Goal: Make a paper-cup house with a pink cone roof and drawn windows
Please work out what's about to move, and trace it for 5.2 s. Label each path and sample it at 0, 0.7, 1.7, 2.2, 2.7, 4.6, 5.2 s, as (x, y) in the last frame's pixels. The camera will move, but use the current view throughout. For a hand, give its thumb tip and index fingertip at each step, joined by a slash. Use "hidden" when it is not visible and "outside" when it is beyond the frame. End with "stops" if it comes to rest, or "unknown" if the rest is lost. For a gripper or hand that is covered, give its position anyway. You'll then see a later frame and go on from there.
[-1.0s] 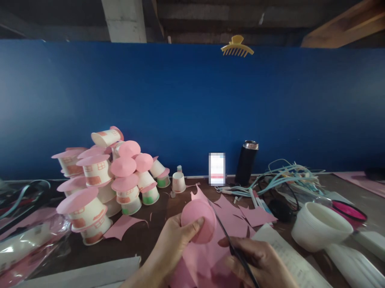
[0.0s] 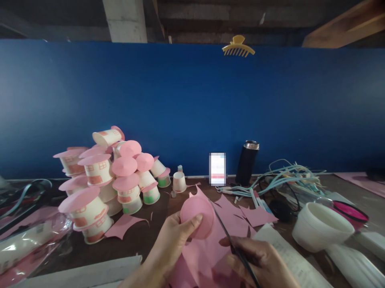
left hand: (202, 213)/(197, 226) (203, 212)/(200, 224) (206, 214)/(204, 226) (206, 213)/(200, 229) (202, 212)/(198, 225) (204, 215)/(201, 224) (208, 218)/(206, 228)

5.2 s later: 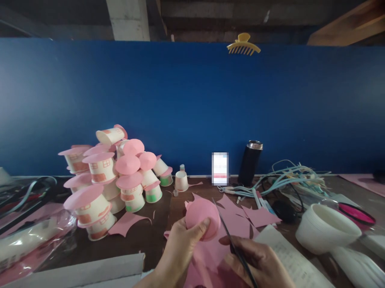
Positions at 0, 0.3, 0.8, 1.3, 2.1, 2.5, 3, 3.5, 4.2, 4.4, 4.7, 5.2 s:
left hand: (211, 217)/(209, 228) (211, 217)/(206, 232) (210, 215)/(204, 231) (207, 214)/(199, 235) (212, 217)/(205, 237) (212, 216)/(205, 237) (208, 215)/(202, 233) (207, 214)/(202, 232) (208, 213)/(204, 227) (212, 215)/(210, 227) (211, 216)/(210, 221) (211, 215)/(209, 230)

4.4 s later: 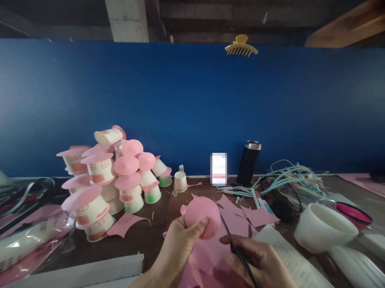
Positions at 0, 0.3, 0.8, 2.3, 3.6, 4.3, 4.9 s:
left hand: (210, 215)/(208, 227) (209, 216)/(209, 222) (210, 215)/(207, 230) (206, 215)/(208, 220) (205, 212)/(207, 225) (202, 210)/(204, 223) (207, 214)/(206, 219)

